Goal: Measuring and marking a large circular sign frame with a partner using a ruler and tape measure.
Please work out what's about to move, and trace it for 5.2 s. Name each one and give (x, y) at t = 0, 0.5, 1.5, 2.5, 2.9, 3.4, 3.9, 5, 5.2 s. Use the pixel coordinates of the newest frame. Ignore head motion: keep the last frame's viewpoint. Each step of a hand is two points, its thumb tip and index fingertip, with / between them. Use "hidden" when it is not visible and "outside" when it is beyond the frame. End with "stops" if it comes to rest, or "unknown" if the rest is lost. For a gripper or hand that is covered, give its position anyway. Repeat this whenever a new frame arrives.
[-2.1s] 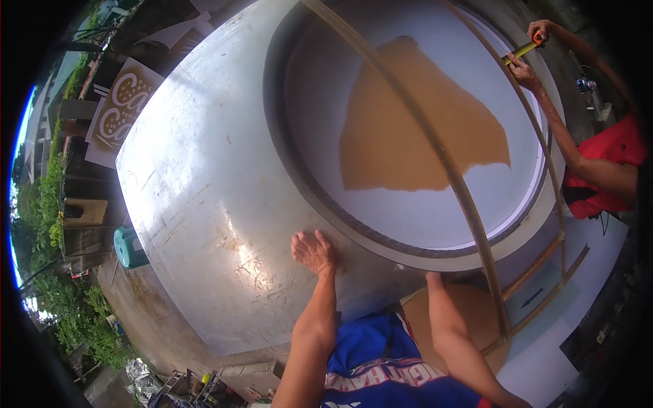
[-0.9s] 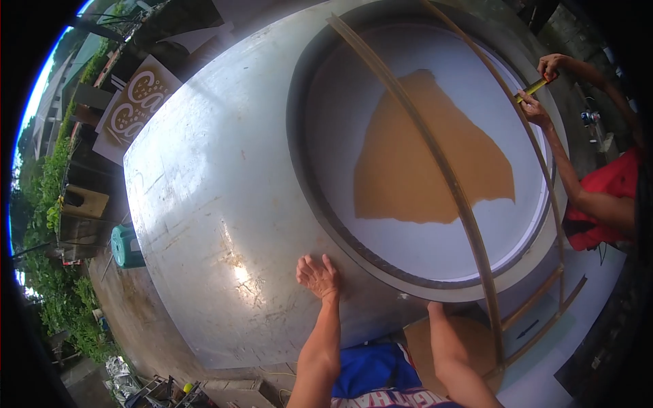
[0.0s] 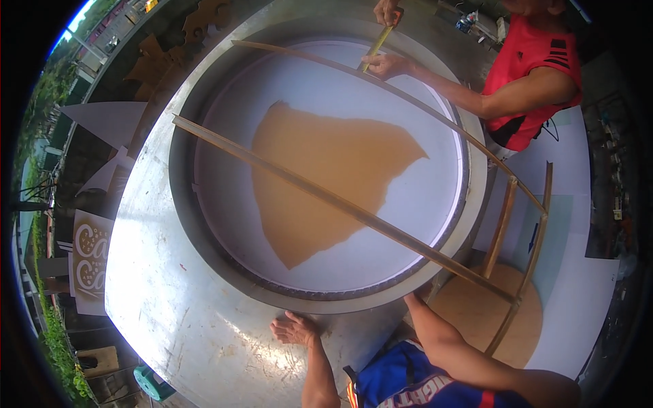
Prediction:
left hand: (287, 313)/(275, 321) (287, 313)/(275, 322) (284, 308)/(273, 316) (279, 319)/(263, 323) (319, 392)/(308, 394) outside outside outside (445, 399)/(441, 396)
right hand: (420, 264)/(437, 259) (416, 256)/(434, 251) (409, 264)/(427, 262) (413, 293)/(416, 298) (399, 361)/(403, 357) (426, 393)/(427, 391) (405, 407)/(405, 407) outside outside

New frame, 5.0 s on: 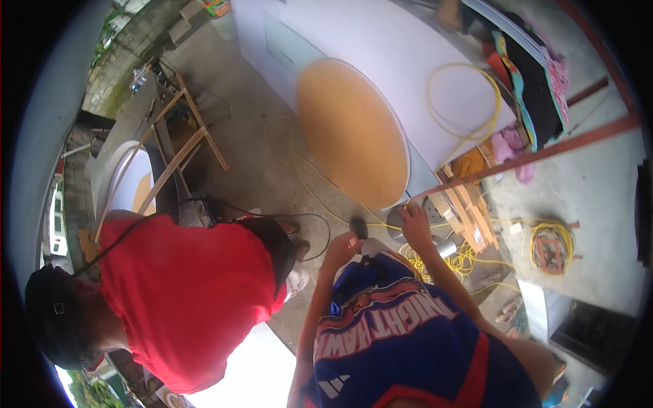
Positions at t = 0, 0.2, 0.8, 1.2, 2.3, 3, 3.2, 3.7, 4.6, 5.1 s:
steel try square ruler: hidden (143, 118) (143, 118) (143, 118) (143, 118) (129, 106) (125, 119) (126, 138) (115, 136) (120, 124)
left hand: (362, 240)/(354, 243) (351, 204)/(346, 207) (295, 131)/(293, 137) (232, 85)/(234, 94) (157, 114)/(152, 122) (145, 98)/(142, 101) (140, 104)/(136, 108) (136, 119)/(133, 123) (130, 119)/(126, 125) (129, 139)/(125, 135)
right hand: (406, 217)/(403, 209) (409, 214)/(406, 210) (364, 163)/(366, 161) (317, 91)/(319, 90) outside (165, 64)/(167, 65) (136, 99)/(138, 103) (130, 125)/(134, 128) (120, 128)/(124, 132) (119, 120)/(122, 123)

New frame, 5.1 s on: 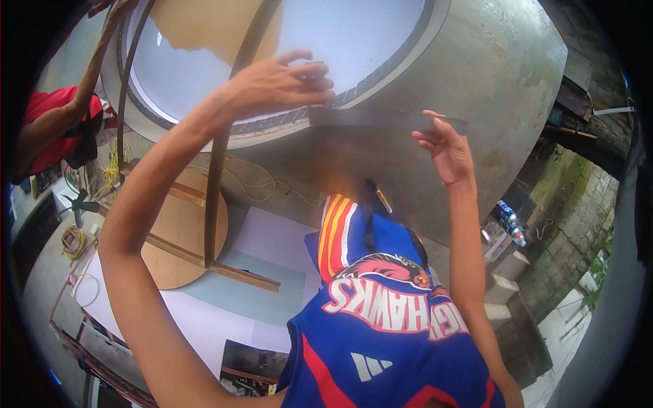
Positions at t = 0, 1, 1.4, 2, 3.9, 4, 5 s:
steel try square ruler: (375, 118) (333, 78) (330, 78) (342, 89) (310, 115) (309, 119) (292, 133)
left hand: (298, 94)/(329, 94) (291, 44)/(308, 40) (292, 48)/(292, 43) (350, 113)/(375, 89) (332, 121)/(330, 115) (330, 126)/(328, 119) (317, 142)/(314, 137)
right hand: (438, 119)/(426, 113) (406, 112)/(407, 127) (399, 112)/(400, 132) (412, 117)/(391, 135) (383, 160)/(442, 163) stops

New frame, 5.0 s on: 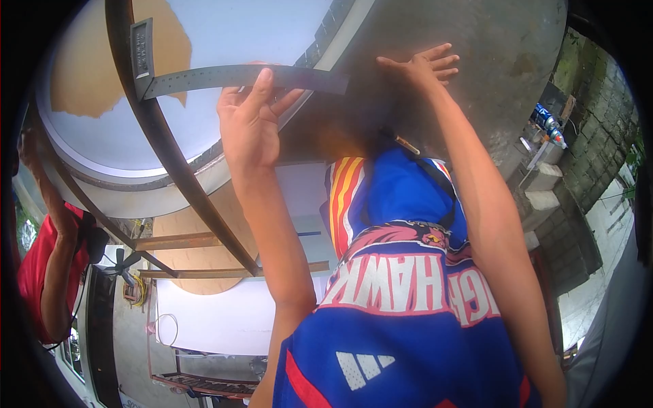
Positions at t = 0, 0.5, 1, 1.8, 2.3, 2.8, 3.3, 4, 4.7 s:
steel try square ruler: (227, 75) (224, 69) (223, 69) (221, 75) (221, 82) (220, 82) (217, 84) (206, 90) (208, 105)
left hand: (267, 69)/(264, 64) (265, 59)/(265, 56) (264, 59)/(265, 57) (261, 66)/(260, 61) (259, 74)/(257, 65) (257, 75)/(256, 65) (254, 77)/(253, 66) (258, 80)/(256, 71) (252, 92)/(251, 84)

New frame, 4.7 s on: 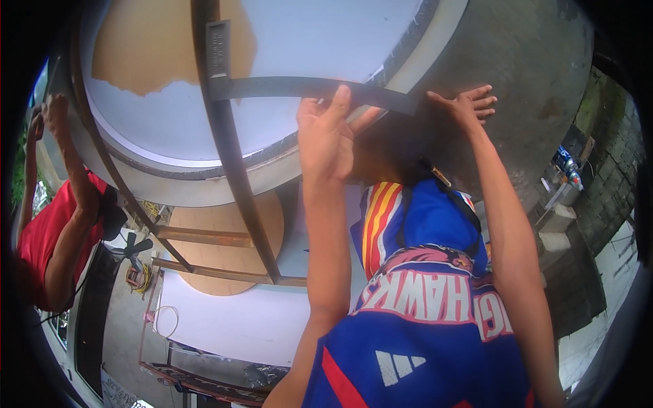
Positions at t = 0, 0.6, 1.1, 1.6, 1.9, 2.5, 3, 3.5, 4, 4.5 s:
steel try square ruler: (296, 87) (302, 86) (304, 78) (321, 99) (377, 190) (448, 250) (406, 297) (392, 301) (377, 307) (387, 343)
left hand: (343, 85)/(339, 79) (338, 84)/(339, 77) (347, 78)/(340, 76) (364, 108)/(364, 98) (407, 206)/(401, 198) (423, 262)/(428, 251) (401, 299)/(392, 296) (373, 333)/(368, 332) (385, 318)/(377, 314) (373, 347)/(359, 337)
right hand: (425, 93)/(490, 89) (422, 92)/(487, 88) (427, 91)/(488, 87) (405, 84)/(465, 79) (450, 90)/(445, 71) (478, 249)/(464, 238) (419, 296)/(429, 292) (399, 303)/(405, 298) (383, 308)/(388, 304) (378, 347)/(383, 340)

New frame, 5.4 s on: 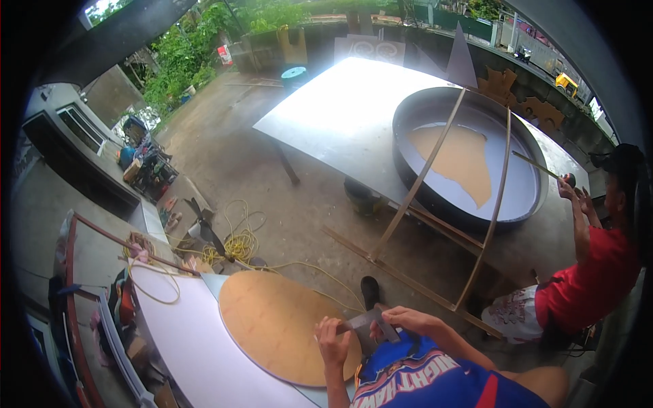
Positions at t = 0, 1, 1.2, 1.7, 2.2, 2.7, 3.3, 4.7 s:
steel try square ruler: (361, 320) (287, 172) (276, 157) (286, 159) (324, 169) (358, 177) (364, 142) (393, 128)
left hand: (349, 331)/(339, 321) (292, 187)/(286, 192) (276, 166)/(269, 171) (284, 165)/(285, 163) (302, 163)/(306, 164) (312, 141)/(312, 140) (337, 132)/(342, 132) (360, 123)/(371, 119)
right hand: (383, 316)/(374, 328) (299, 221)/(307, 221) (294, 183)/(300, 186) (294, 160)/(291, 167) (346, 189)/(341, 186) (356, 184)/(352, 179) (376, 163)/(373, 161) (418, 146)/(413, 145)

